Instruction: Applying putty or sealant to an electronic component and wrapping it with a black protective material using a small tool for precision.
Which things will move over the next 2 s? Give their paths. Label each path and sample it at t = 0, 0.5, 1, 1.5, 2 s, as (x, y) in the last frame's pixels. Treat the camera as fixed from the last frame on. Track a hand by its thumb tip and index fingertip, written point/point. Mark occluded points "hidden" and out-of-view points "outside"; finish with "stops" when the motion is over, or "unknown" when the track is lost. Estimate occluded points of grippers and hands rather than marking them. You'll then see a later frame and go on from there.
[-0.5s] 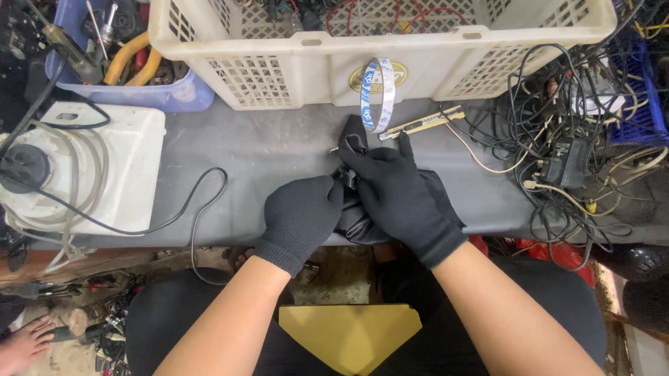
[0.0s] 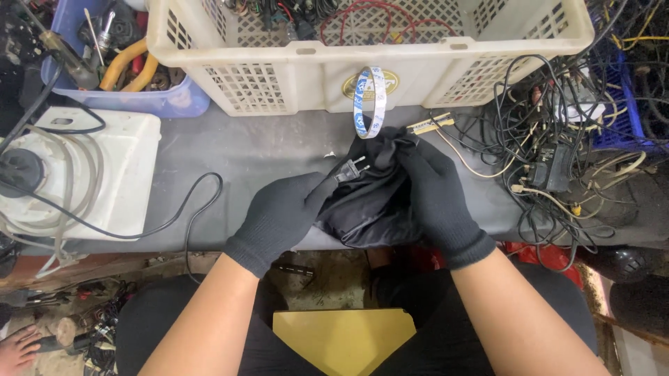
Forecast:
black cloth: (371, 198) (360, 208) (360, 205) (367, 199) (359, 202)
left hand: (339, 181)/(323, 208) (348, 189)/(340, 198) (355, 184)/(333, 195) (351, 175)/(337, 193) (348, 183)/(339, 187)
right hand: (392, 135)/(384, 127) (355, 170)/(354, 156) (356, 161)/(352, 154) (370, 150)/(363, 148) (360, 161)/(348, 165)

